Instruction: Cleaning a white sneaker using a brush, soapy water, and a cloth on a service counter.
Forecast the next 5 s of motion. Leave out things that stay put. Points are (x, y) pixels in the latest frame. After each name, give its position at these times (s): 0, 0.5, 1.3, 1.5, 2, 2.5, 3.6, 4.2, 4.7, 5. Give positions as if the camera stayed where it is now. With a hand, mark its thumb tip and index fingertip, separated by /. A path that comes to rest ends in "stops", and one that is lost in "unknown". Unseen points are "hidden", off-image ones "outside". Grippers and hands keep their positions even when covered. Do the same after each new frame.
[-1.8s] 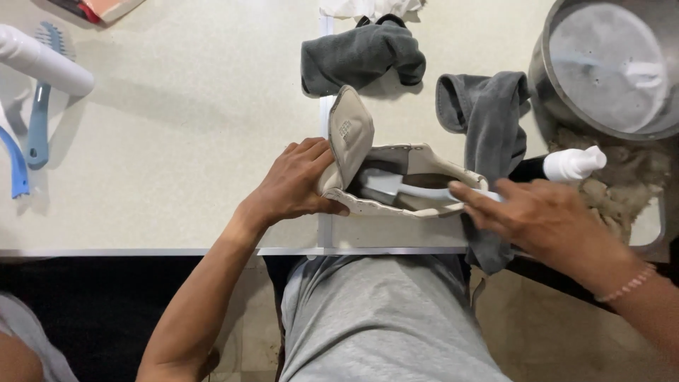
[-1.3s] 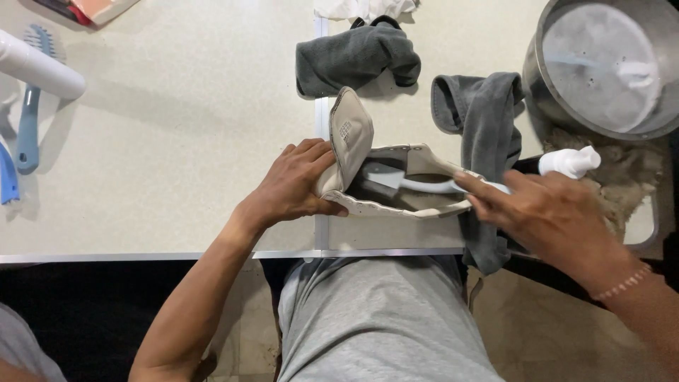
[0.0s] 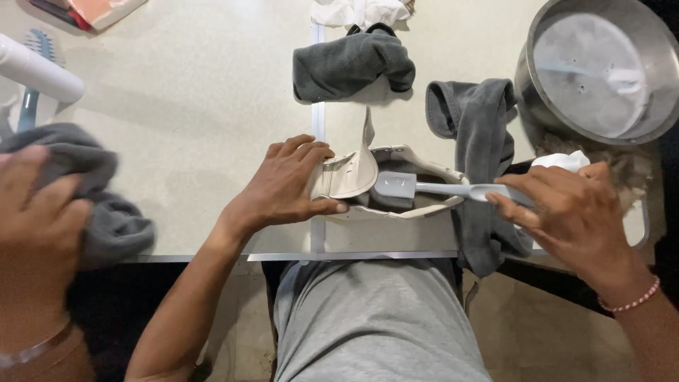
white sneaker: (373, 183) (380, 179) (374, 178) (377, 176) (376, 175) (367, 178) (348, 213) (350, 206) (356, 208) (355, 208)
long-handled pale gray shoe brush: (470, 192) (455, 204) (470, 175) (438, 167) (449, 164) (455, 169) (437, 212) (425, 207) (431, 209) (458, 209)
left hand: (347, 211)/(335, 154) (381, 170)/(377, 141) (366, 156)/(365, 133) (367, 154)/(372, 133) (361, 153)/(373, 133) (350, 153)/(354, 140) (318, 190)/(336, 176) (327, 185)/(338, 179) (336, 184)/(324, 194) (335, 182)/(331, 190)
right hand: (495, 201)/(503, 181) (472, 216)/(493, 212) (476, 184)/(522, 188) (442, 175)/(493, 183) (453, 174)/(502, 178) (459, 177)/(507, 184) (437, 220)/(491, 235) (426, 216)/(476, 230) (433, 215)/(488, 234) (460, 216)/(519, 231)

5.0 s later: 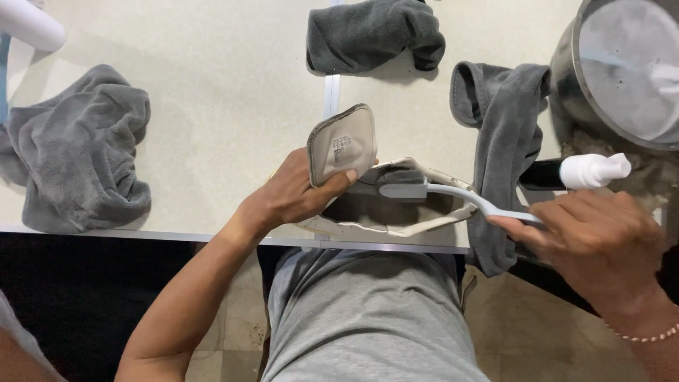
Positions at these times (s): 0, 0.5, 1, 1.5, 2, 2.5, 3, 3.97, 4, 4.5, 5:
white sneaker: (375, 199) (381, 199) (382, 199) (386, 191) (380, 172) (383, 173) (387, 177) (392, 173) (391, 173) (391, 169) (382, 183)
long-handled pale gray shoe brush: (485, 208) (484, 207) (488, 206) (472, 181) (437, 164) (456, 159) (494, 161) (492, 166) (493, 165) (538, 174) (570, 197)
left hand: (356, 169)/(349, 176) (362, 171)/(363, 170) (364, 170)/(371, 166) (373, 155)/(349, 166) (367, 140)/(338, 155) (364, 139)/(341, 153) (368, 139)/(342, 155) (375, 142)/(343, 159) (374, 142)/(343, 159) (369, 143)/(340, 165) (367, 175)/(342, 169)
right hand: (486, 216)/(553, 238) (487, 215)/(546, 238) (484, 213)/(545, 230) (473, 184)/(522, 182) (441, 172)/(484, 153) (455, 169)/(500, 151) (491, 169)/(539, 151) (487, 174)/(553, 176) (493, 172)/(558, 176) (542, 183)/(603, 185) (604, 226)/(620, 190)

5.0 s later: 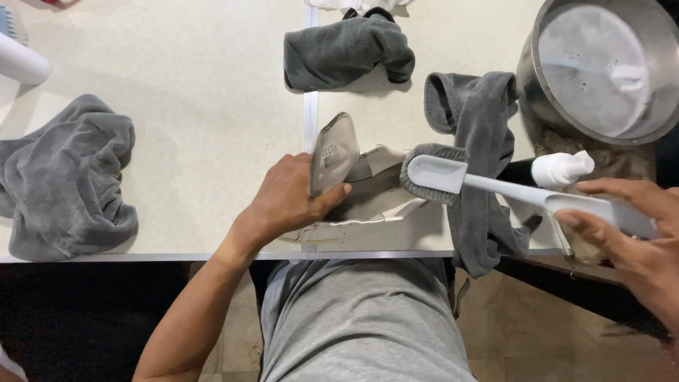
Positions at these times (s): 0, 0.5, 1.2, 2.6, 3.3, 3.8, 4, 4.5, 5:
white sneaker: (361, 193) (362, 137) (377, 152) (372, 134) (373, 147) (371, 147) (370, 142) (368, 146) (364, 136)
long-handled pale gray shoe brush: (536, 196) (503, 174) (447, 205) (457, 187) (413, 180) (416, 178) (431, 177) (419, 171) (432, 174)
left hand: (346, 186)/(323, 182) (346, 144)/(349, 130) (367, 152)/(373, 148) (342, 154)/(342, 110) (348, 163)/(349, 132) (345, 156)/(346, 108) (336, 144)/(332, 117) (333, 143)/(333, 123) (317, 129)/(306, 134)
right hand: (568, 221)/(579, 187) (520, 204)/(519, 161) (461, 231)/(451, 186) (480, 210)/(466, 176) (419, 194)/(407, 179) (433, 197)/(417, 172) (446, 190)/(427, 175) (431, 186)/(433, 163) (450, 189)/(446, 170)

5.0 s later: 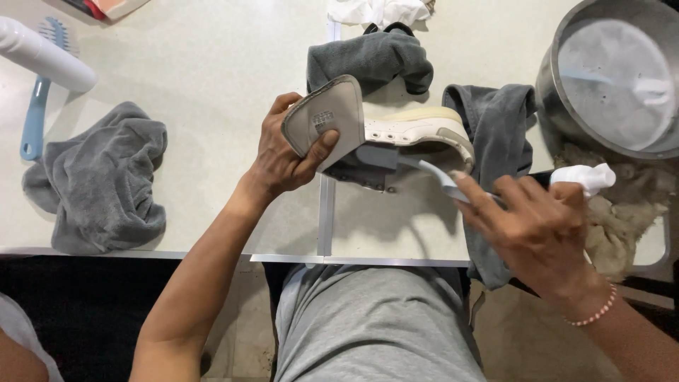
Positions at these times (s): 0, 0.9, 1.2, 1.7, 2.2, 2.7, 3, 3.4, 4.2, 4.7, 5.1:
long-handled pale gray shoe brush: (446, 180) (390, 179) (409, 187) (428, 193) (430, 197) (429, 197) (462, 200) (466, 187) (423, 163) (406, 158) (401, 150)
left hand: (335, 134)/(325, 139) (344, 129)/(345, 118) (359, 134)/(361, 120) (352, 138)/(357, 119) (363, 133)/(365, 122) (364, 131)/(362, 118) (361, 129)/(359, 117) (359, 122)/(361, 112) (357, 114)/(349, 127) (366, 118)/(354, 136) (370, 116)/(356, 135)
right hand: (463, 196)/(460, 176) (392, 191)/(398, 177) (421, 202)/(423, 191) (433, 218)/(432, 185) (445, 221)/(438, 194) (476, 210)/(439, 190) (490, 216)/(465, 194) (480, 210)/(472, 175) (421, 177)/(443, 169) (389, 169)/(423, 160) (382, 163)/(423, 160)

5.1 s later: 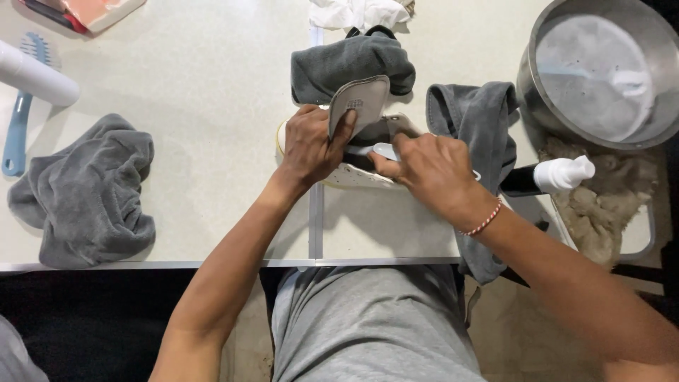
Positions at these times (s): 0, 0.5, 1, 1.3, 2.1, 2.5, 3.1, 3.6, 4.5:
white sneaker: (366, 149) (367, 152) (359, 154) (354, 152) (350, 162) (348, 165) (363, 172) (369, 171) (377, 172)
long-handled pale gray shoe brush: (384, 152) (387, 156) (422, 162) (396, 151) (422, 133) (407, 144) (420, 168) (433, 170) (440, 174)
left hand: (351, 120)/(340, 138) (354, 119)/(341, 140) (308, 138)/(294, 132) (298, 159)/(276, 144) (305, 193)/(294, 181) (319, 194)/(293, 180) (333, 208)/(310, 178) (329, 209)/(314, 167) (332, 211)/(316, 163)
right hand: (366, 165)/(407, 160) (372, 167)/(413, 167) (413, 171)/(454, 176) (385, 153)/(413, 147) (403, 144)/(446, 143) (392, 147)/(426, 151) (410, 173)/(448, 175) (414, 175)/(460, 180) (442, 177)/(485, 184)

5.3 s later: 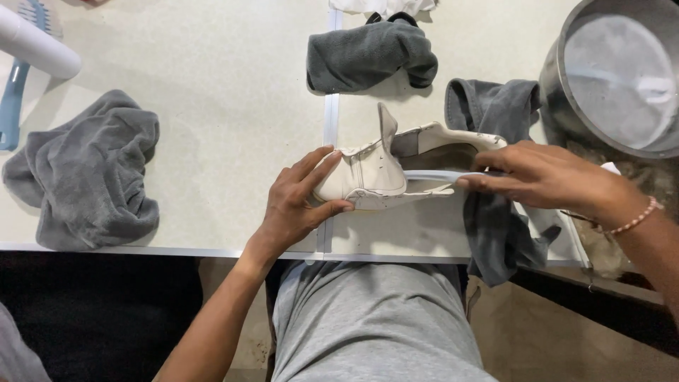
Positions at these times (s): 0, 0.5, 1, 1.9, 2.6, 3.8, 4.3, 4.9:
white sneaker: (398, 170) (392, 173) (387, 173) (375, 178) (379, 170) (383, 172) stops
long-handled pale gray shoe brush: (467, 176) (470, 171) (467, 177) (461, 187) (457, 189) (460, 181) (456, 181) (487, 194)
left hand: (351, 207)/(337, 155) (349, 208)/(333, 146) (345, 201)/(332, 142) (445, 191)/(443, 180) (350, 212)/(341, 123) (355, 205)/(339, 140) stops
right hand: (469, 187)/(476, 180) (464, 186)/(450, 161) (431, 180)/(444, 187) (435, 196)/(453, 189) (435, 192)/(456, 190) (451, 191)/(457, 175) (448, 192)/(446, 165) (447, 199)/(477, 183)

